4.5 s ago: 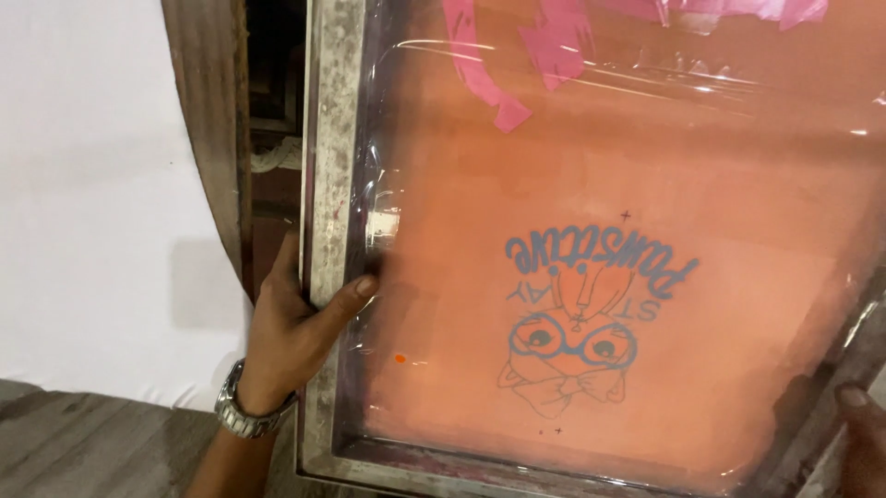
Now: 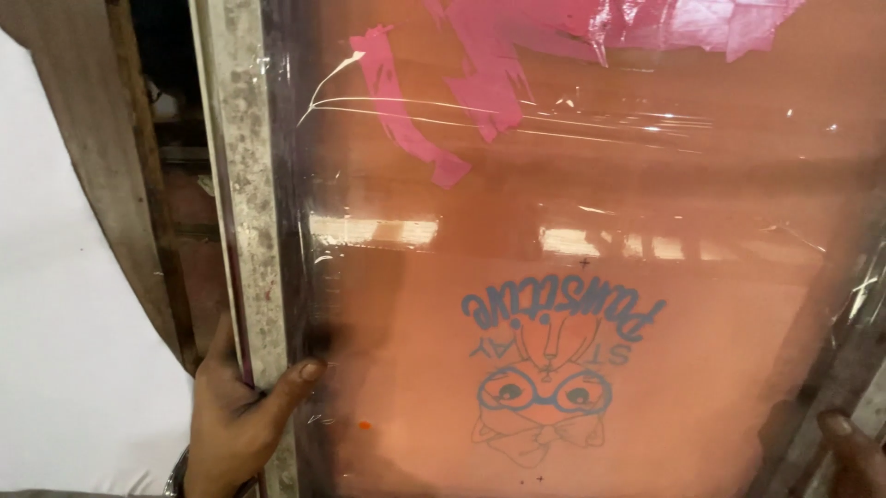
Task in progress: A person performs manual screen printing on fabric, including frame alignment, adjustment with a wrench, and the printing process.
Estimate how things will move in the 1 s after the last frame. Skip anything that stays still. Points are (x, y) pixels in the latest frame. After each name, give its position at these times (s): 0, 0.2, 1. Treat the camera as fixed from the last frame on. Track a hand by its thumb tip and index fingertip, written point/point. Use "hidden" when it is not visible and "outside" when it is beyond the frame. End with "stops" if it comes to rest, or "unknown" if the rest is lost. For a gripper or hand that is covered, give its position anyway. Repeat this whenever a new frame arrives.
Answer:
left hand: (313, 359)/(280, 310) (306, 361)/(277, 317) (299, 345)/(277, 305)

